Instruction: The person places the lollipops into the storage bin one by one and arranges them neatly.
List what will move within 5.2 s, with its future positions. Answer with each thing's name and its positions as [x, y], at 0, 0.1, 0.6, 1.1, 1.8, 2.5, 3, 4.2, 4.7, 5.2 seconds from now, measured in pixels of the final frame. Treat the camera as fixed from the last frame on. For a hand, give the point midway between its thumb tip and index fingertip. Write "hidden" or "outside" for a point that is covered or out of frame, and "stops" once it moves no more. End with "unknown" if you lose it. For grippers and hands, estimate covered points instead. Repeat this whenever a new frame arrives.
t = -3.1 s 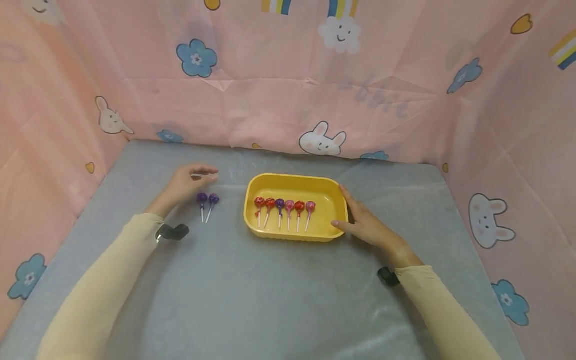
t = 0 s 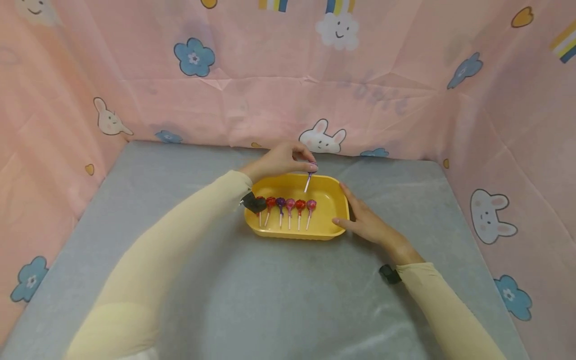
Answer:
purple lollipop: [311, 173] [313, 174] [320, 181] [326, 186] [328, 192] [326, 202] [324, 205] [320, 210] stops
left hand: [322, 168] [325, 169] [332, 175] [337, 181] [339, 186] [337, 197] [334, 201] [332, 205] stops

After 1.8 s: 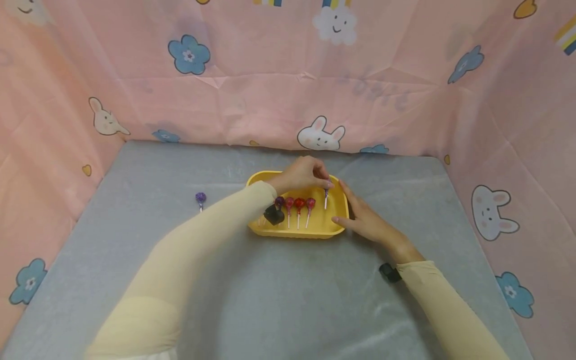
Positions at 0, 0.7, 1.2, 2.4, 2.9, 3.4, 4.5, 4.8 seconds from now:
purple lollipop: [327, 190] [325, 201] [323, 204] [319, 208] stops
left hand: [338, 184] [336, 195] [334, 199] [331, 203] [331, 204] [330, 202] [327, 194] [299, 173]

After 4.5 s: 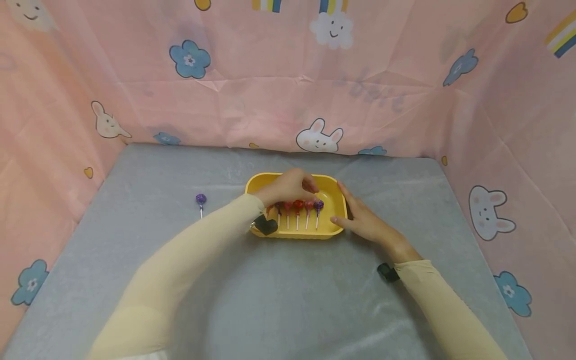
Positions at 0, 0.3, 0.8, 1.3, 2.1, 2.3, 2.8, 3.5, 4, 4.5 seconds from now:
purple lollipop: [201, 204] [201, 204] [201, 204] [200, 203] [220, 181] [236, 169] [285, 155] [320, 175] [326, 181] [326, 187]
left hand: [325, 195] [297, 174] [218, 175] [212, 195] [233, 174] [248, 161] [296, 147] [332, 168] [338, 173] [339, 180]

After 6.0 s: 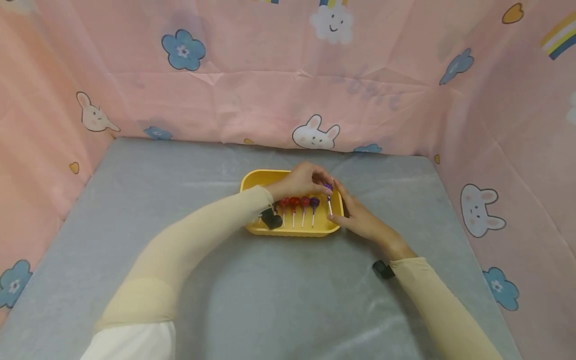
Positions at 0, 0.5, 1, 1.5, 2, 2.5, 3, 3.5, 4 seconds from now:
purple lollipop: [328, 193] [327, 195] [326, 200] [326, 204] stops
left hand: [340, 189] [339, 190] [339, 195] [337, 200] stops

